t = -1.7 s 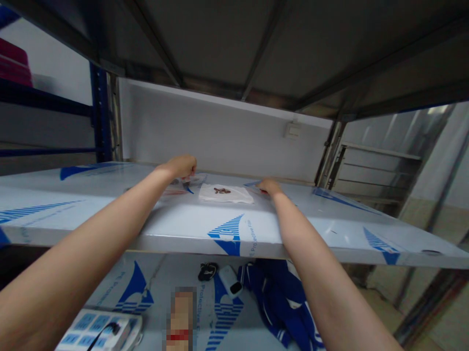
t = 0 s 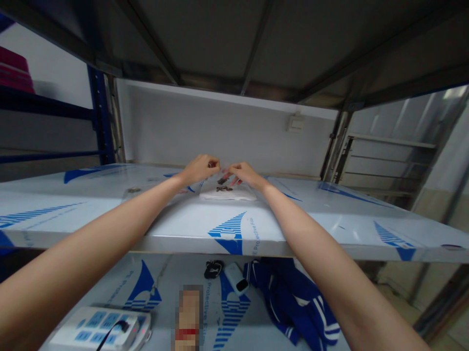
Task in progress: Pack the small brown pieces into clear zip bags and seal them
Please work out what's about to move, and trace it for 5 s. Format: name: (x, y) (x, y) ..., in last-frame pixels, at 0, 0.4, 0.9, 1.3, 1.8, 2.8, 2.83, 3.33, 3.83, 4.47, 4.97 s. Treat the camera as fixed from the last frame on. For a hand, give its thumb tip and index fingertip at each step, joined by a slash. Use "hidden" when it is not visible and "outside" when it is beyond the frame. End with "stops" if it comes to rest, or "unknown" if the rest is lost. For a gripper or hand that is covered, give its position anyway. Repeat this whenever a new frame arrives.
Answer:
clear zip bag: (223, 175) (221, 167) (222, 166) (224, 168) (221, 171) (226, 166) (227, 166) (225, 164) (224, 167) (225, 163) (260, 177)
left hand: (220, 169)/(217, 174) (212, 153)/(210, 157) (216, 165)/(214, 166) (215, 168)/(214, 167) (211, 167)/(211, 160) (216, 180)/(212, 181) (216, 180)/(213, 180) (218, 178)/(217, 180) (219, 180)/(219, 182) (224, 175)/(218, 183) (174, 192)/(171, 183)
right hand: (226, 170)/(222, 175) (229, 162)/(220, 160) (233, 159)/(224, 160) (238, 156)/(226, 163) (230, 181)/(228, 183) (229, 180)/(228, 184) (229, 180)/(228, 183) (227, 178)/(226, 180) (227, 180)/(227, 182) (226, 173)/(226, 180) (260, 167)/(253, 175)

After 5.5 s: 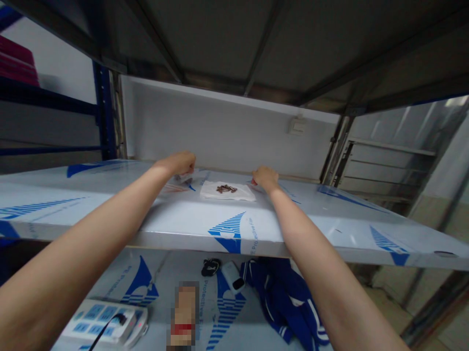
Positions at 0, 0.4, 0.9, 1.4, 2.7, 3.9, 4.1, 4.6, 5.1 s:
clear zip bag: (187, 177) (218, 180) (218, 179) (219, 181) (219, 167) (223, 167) (223, 165) (223, 163) (224, 167)
left hand: (188, 172)/(187, 174) (222, 175)/(217, 178) (226, 171)/(219, 176) (223, 171)/(218, 176) (215, 171)/(212, 176) (217, 182)/(215, 184) (218, 181)/(216, 182) (221, 179)/(220, 180) (221, 182)/(220, 182)
right hand: (251, 173)/(250, 181) (219, 171)/(219, 178) (217, 176)/(217, 176) (225, 178)/(220, 180) (234, 165)/(228, 171) (228, 180)/(228, 183) (228, 177)/(228, 181) (225, 178)/(225, 179) (222, 181)/(227, 183)

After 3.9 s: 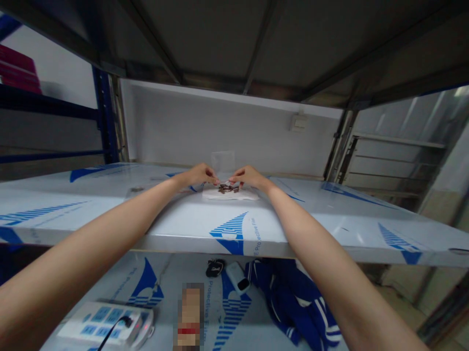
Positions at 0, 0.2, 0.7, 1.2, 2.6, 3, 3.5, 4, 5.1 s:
clear zip bag: (224, 167) (224, 164) (224, 163) (225, 166) (265, 183) hidden hidden hidden hidden
clear zip bag: hidden hidden hidden hidden (184, 182) (209, 166) (220, 170) (215, 176) (225, 175)
left hand: (218, 183)/(216, 184) (219, 181)/(217, 182) (222, 179)/(221, 180) (222, 182)/(221, 182) (205, 173)/(197, 172) (210, 158)/(208, 162) (221, 164)/(219, 165) (228, 165)/(220, 167) (225, 165)/(221, 169)
right hand: (229, 179)/(229, 182) (229, 176)/(229, 181) (227, 178)/(226, 179) (223, 181)/(228, 183) (256, 172)/(257, 178) (229, 174)/(228, 165) (226, 166)/(228, 164) (214, 173)/(217, 173) (223, 170)/(221, 177)

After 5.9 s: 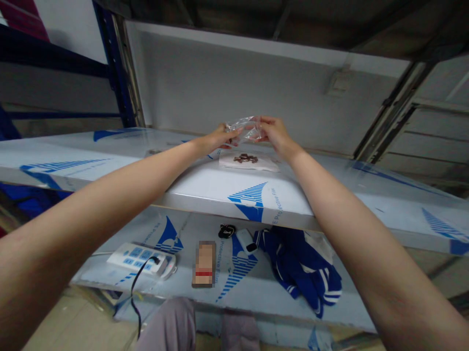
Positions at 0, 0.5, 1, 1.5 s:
left hand: (246, 130)/(243, 130) (237, 130)/(231, 120) (238, 139)/(236, 127) (238, 148)/(234, 150)
right hand: (252, 123)/(246, 121) (251, 130)/(251, 132) (249, 151)/(252, 150) (251, 150)/(250, 149)

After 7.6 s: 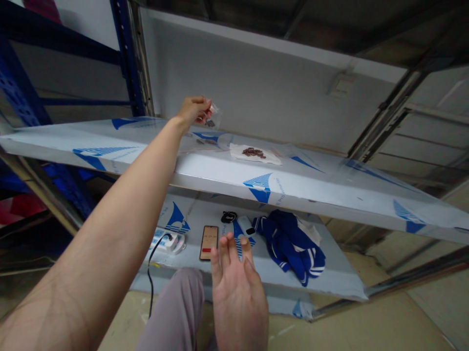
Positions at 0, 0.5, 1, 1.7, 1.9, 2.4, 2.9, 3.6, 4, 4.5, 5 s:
clear zip bag: (212, 117) (215, 123) (218, 136) (217, 140) (219, 137) (219, 137) (221, 140) (251, 137) (255, 136) (254, 139) (256, 139)
left hand: (211, 102)/(211, 110) (220, 114)/(220, 120) (219, 130)/(218, 136) (220, 130)/(219, 136) (221, 128)/(220, 134) (219, 132)/(220, 135) (222, 130)/(220, 135) (257, 133)/(251, 139) (258, 129)/(249, 139) (253, 129)/(249, 139) (254, 129)/(250, 137)
right hand: (246, 256)/(241, 236) (230, 254)/(228, 238) (135, 256)/(117, 230) (167, 224)/(160, 204) (165, 230)/(158, 214) (160, 233)/(147, 218) (234, 146)/(216, 150) (254, 125)/(249, 130) (255, 125)/(250, 130) (258, 132)/(254, 137) (260, 132)/(252, 129)

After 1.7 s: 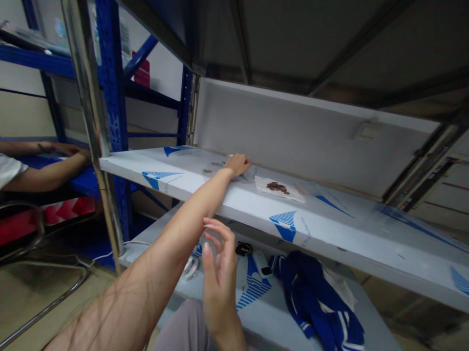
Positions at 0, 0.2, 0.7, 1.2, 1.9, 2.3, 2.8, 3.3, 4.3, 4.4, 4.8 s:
clear zip bag: (245, 172) (248, 170) (247, 170) (249, 173) (277, 172) (281, 172) (280, 175) (282, 175) (274, 166) stops
left hand: (249, 164)/(247, 168) (251, 162)/(248, 167) (248, 165)/(248, 167) (251, 164)/(248, 168) (283, 170)/(277, 174) (285, 167)/(275, 175) (280, 166)/(275, 175) (281, 166)/(276, 173) unknown
right hand: (208, 247)/(206, 227) (206, 252)/(203, 237) (205, 254)/(198, 238) (271, 189)/(257, 191) (281, 163)/(276, 166) (282, 163)/(277, 167) (284, 169)/(280, 173) (286, 169)/(279, 165) (282, 175)/(280, 177) (280, 176)/(278, 177) (280, 179)/(279, 179)

